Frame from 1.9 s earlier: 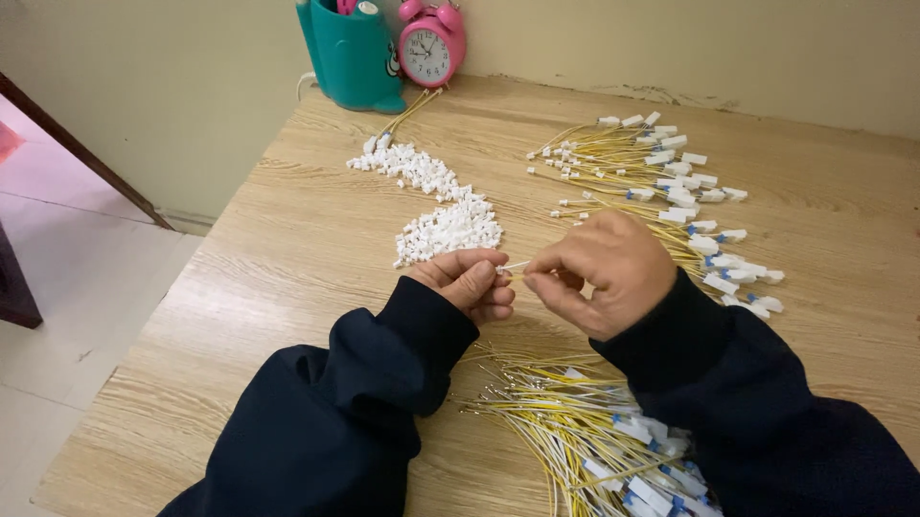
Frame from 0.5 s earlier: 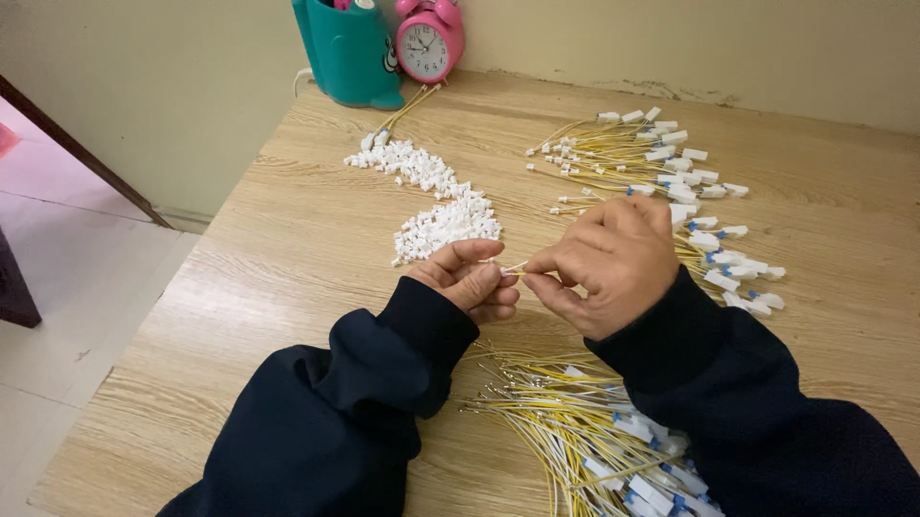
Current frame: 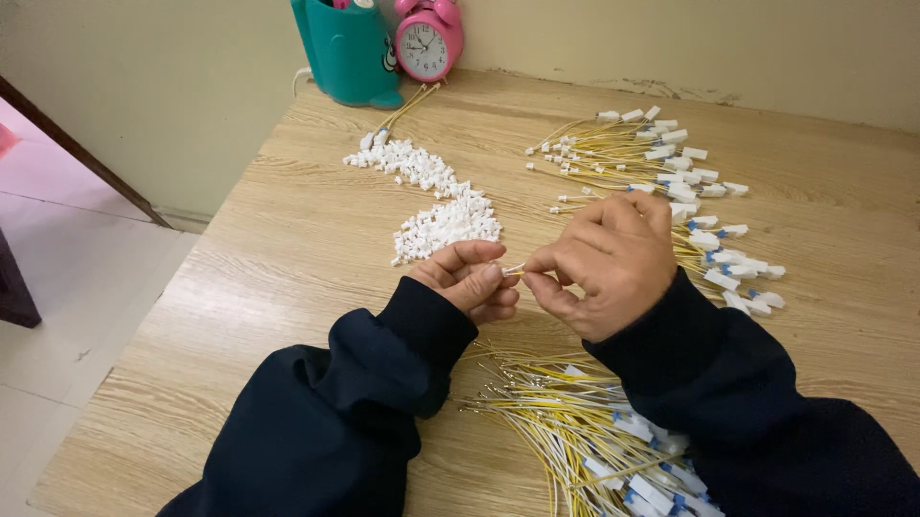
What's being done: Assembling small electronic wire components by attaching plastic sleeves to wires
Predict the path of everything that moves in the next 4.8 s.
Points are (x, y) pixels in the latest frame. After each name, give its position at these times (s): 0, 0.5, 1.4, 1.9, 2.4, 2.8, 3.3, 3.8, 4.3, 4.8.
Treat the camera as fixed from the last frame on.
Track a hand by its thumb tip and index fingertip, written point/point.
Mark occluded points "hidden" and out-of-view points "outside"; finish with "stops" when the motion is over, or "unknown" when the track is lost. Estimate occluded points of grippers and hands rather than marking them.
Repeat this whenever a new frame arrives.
yellow and white wire pair with plug: (546, 270) (548, 274) (566, 256) (624, 218) stops
yellow and white wire pair with plug: hidden hidden hidden (600, 352) (626, 342) (639, 299) (602, 218) (558, 266) (557, 274) (562, 265)
small white plastic sleeve: (502, 271) (504, 274) (508, 269) (618, 296) (618, 296) (618, 296) hidden hidden hidden hidden
left hand: (497, 271)/(499, 253) (497, 274)/(502, 257) (501, 272)/(501, 254) (536, 316)/(538, 285) (553, 380)/(557, 372) (543, 388)/(551, 385) (514, 292)/(515, 263) (484, 248)/(491, 243) (467, 230)/(484, 240) (476, 242)/(483, 241)
right hand: (525, 259)/(526, 272) (529, 268)/(531, 278) (549, 265)/(551, 264) (647, 276)/(638, 265) (693, 311)/(671, 293) (672, 298)/(671, 283) (652, 227)/(651, 219) (630, 271)/(617, 261) (632, 278)/(619, 268) (639, 274)/(628, 263)

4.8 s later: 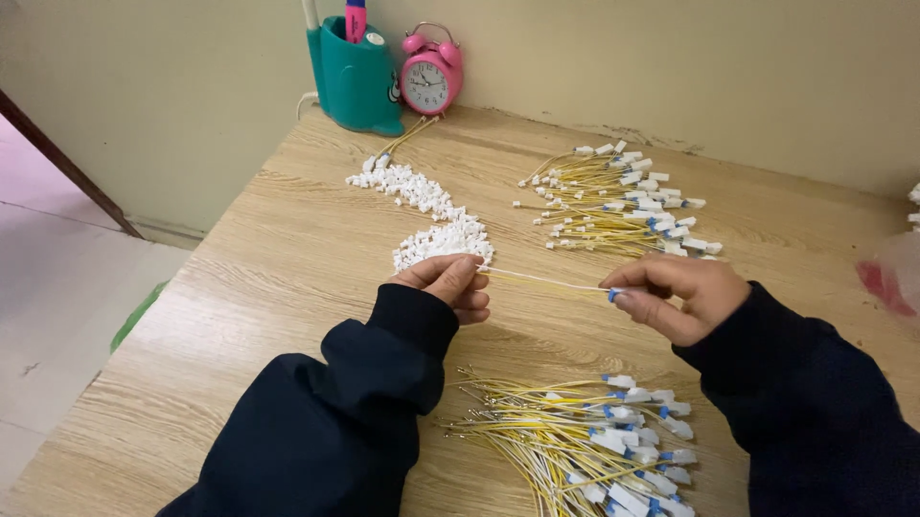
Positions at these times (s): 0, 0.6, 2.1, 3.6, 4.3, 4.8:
yellow and white wire pair with plug: (552, 283) (534, 295) (566, 283) stops
small white plastic sleeve: hidden hidden (487, 262) (499, 277) stops
left hand: (472, 261)/(477, 261) (488, 276)/(488, 273) (479, 259)/(486, 266) (494, 273)/(496, 281) (498, 278)/(495, 287) (491, 275)/(494, 284)
right hand: (618, 295)/(609, 285) (498, 289)/(497, 291) (526, 278)/(522, 279) (532, 285)/(530, 283) (532, 284)/(528, 279) (530, 276)/(524, 273)

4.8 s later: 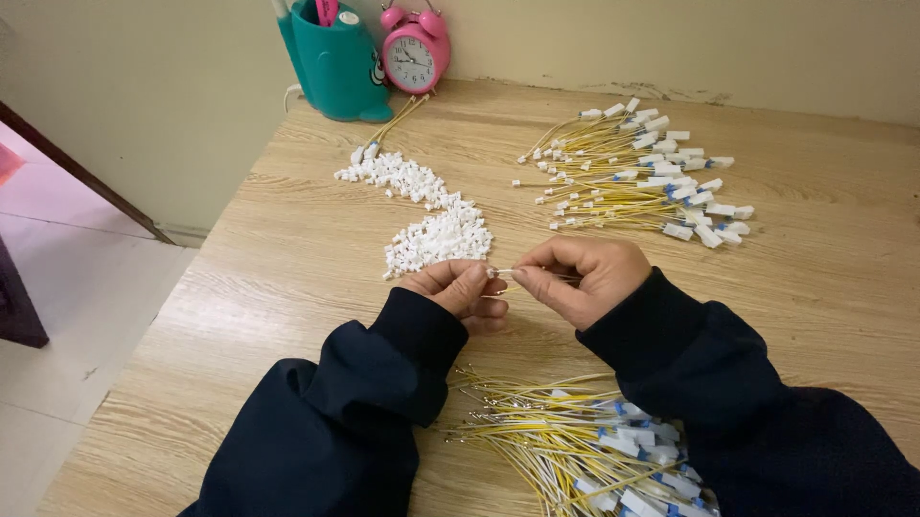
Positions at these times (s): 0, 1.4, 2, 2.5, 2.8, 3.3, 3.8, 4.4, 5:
yellow and white wire pair with plug: (561, 277) (554, 281) (554, 279) (554, 279) (553, 277) (553, 278) (552, 283) (533, 276) (533, 273)
right hand: (522, 270)/(516, 267) (514, 281)/(509, 275) (515, 274)/(510, 268) (518, 275)/(516, 271) (519, 275)/(517, 272) (521, 273)/(521, 271) (512, 279)/(514, 279) (504, 284)/(499, 280) (507, 279)/(506, 286)

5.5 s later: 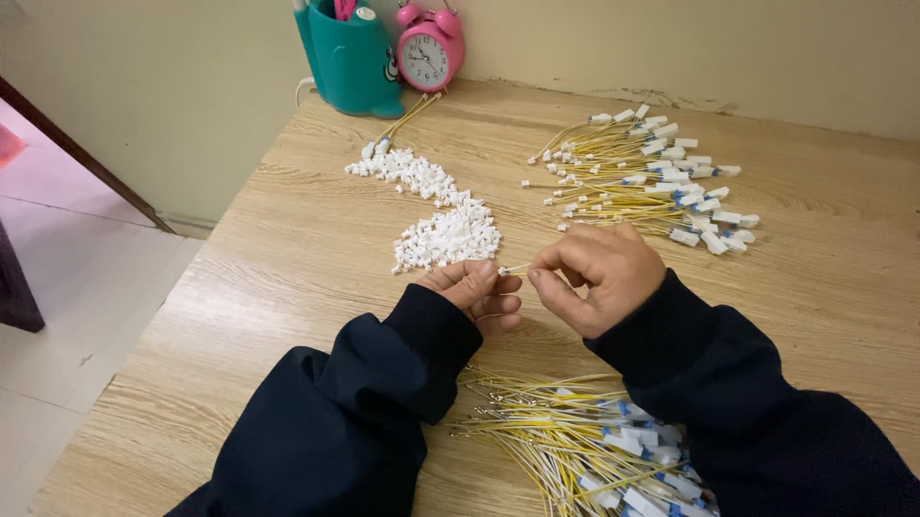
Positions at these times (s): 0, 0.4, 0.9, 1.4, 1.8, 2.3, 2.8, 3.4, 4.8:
yellow and white wire pair with plug: (555, 271) (554, 272) (557, 273) (556, 276) (555, 278) (581, 267) (618, 262) stops
yellow and white wire pair with plug: hidden hidden hidden hidden hidden hidden (580, 379) (621, 372) (569, 271)
small white plastic sleeve: (503, 270) (504, 272) (506, 274) (509, 275) (508, 274) (536, 274) (565, 273) stops
left hand: (492, 268)/(495, 279) (494, 269)/(497, 282) (494, 272)/(497, 282) (503, 271)/(503, 280) (504, 271)/(506, 278) (490, 264)/(490, 274) (521, 289)/(519, 278) (521, 288)/(544, 303) (493, 270)/(501, 260)
right hand: (531, 273)/(537, 280) (526, 273)/(529, 278) (529, 274)/(534, 278) (526, 276)/(533, 283) (523, 276)/(528, 282) (540, 258)/(544, 258) (618, 322)/(616, 310) (706, 368)/(702, 351) (643, 272)/(646, 261)

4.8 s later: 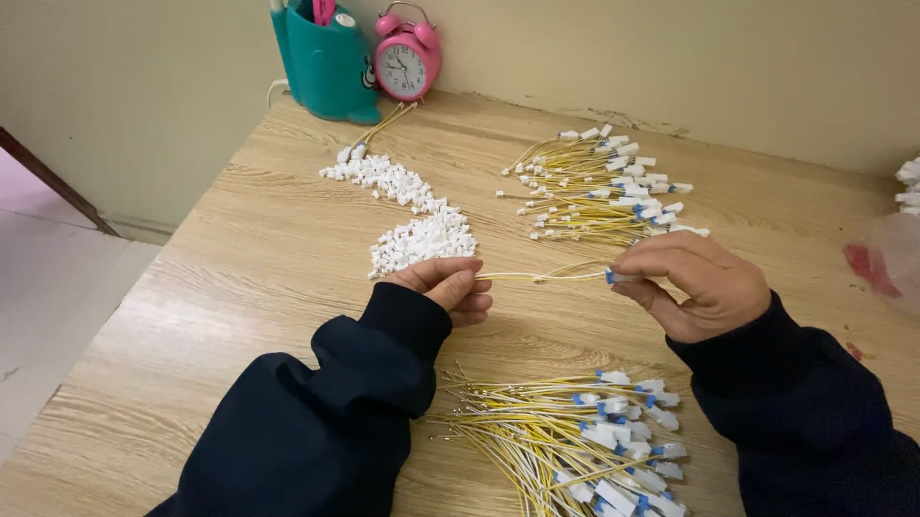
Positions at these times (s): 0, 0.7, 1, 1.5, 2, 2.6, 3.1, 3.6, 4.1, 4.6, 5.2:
yellow and white wire pair with plug: (543, 277) (531, 280) (525, 281) (524, 281) (530, 289) (525, 268) (528, 274) (517, 294) (541, 280) stops
left hand: (470, 276)/(477, 266) (474, 274)/(466, 253) (482, 277)/(472, 255) (489, 286)/(475, 260) (492, 290)/(488, 283) (453, 271)/(452, 270) (461, 276)/(461, 281) (482, 289)/(483, 292) (417, 249)/(415, 236) (457, 265)/(454, 262) (463, 277)/(462, 269)
right hand: (614, 277)/(617, 267) (585, 304)/(581, 275) (491, 272)/(492, 267) (509, 271)/(514, 287) (508, 283)/(510, 286) (590, 289)/(573, 281) (601, 269)/(593, 293) (492, 293)/(496, 274) (510, 268)/(513, 275) (503, 283)/(505, 281) (507, 281)/(506, 278)

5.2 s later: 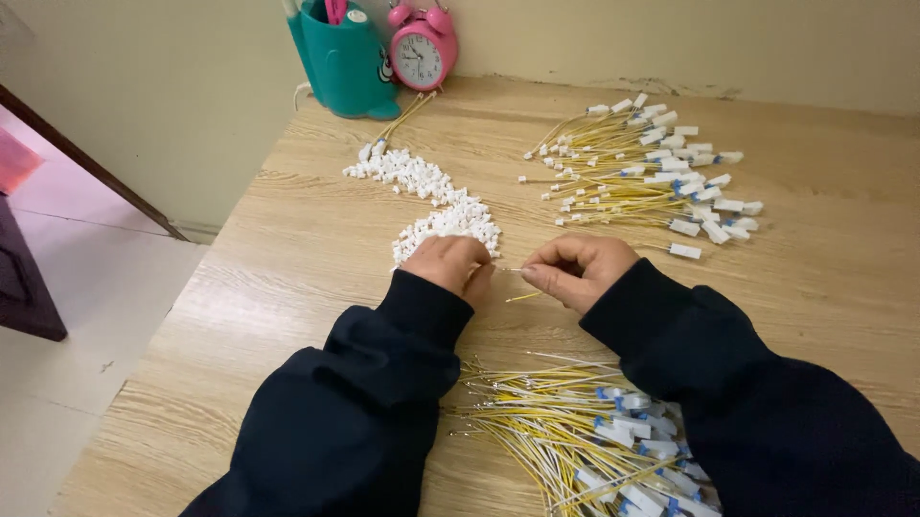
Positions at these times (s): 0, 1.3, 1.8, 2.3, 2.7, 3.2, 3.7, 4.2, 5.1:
yellow and white wire pair with plug: (561, 273) (565, 270) (563, 272) (559, 272) (559, 267) (557, 268) (554, 274) (616, 245) (641, 242)
small white plastic sleeve: hidden (509, 268) (511, 269) (501, 262) (507, 267) (508, 269) (511, 273) (568, 260) (570, 245)
left hand: (485, 269)/(483, 260) (504, 270)/(507, 259) (504, 269)/(508, 261) (494, 262)/(498, 256) (501, 268)/(505, 262) (501, 270)/(507, 264) (505, 272)/(509, 265) (508, 272)/(507, 247) (548, 331)/(552, 311)
right hand: (526, 271)/(527, 268) (531, 264)/(534, 268) (525, 261)/(522, 265) (523, 277)/(529, 284) (531, 267)/(542, 271) (527, 265)/(537, 271) (522, 265)/(530, 274) (583, 241)/(589, 233) (639, 353)/(645, 342)

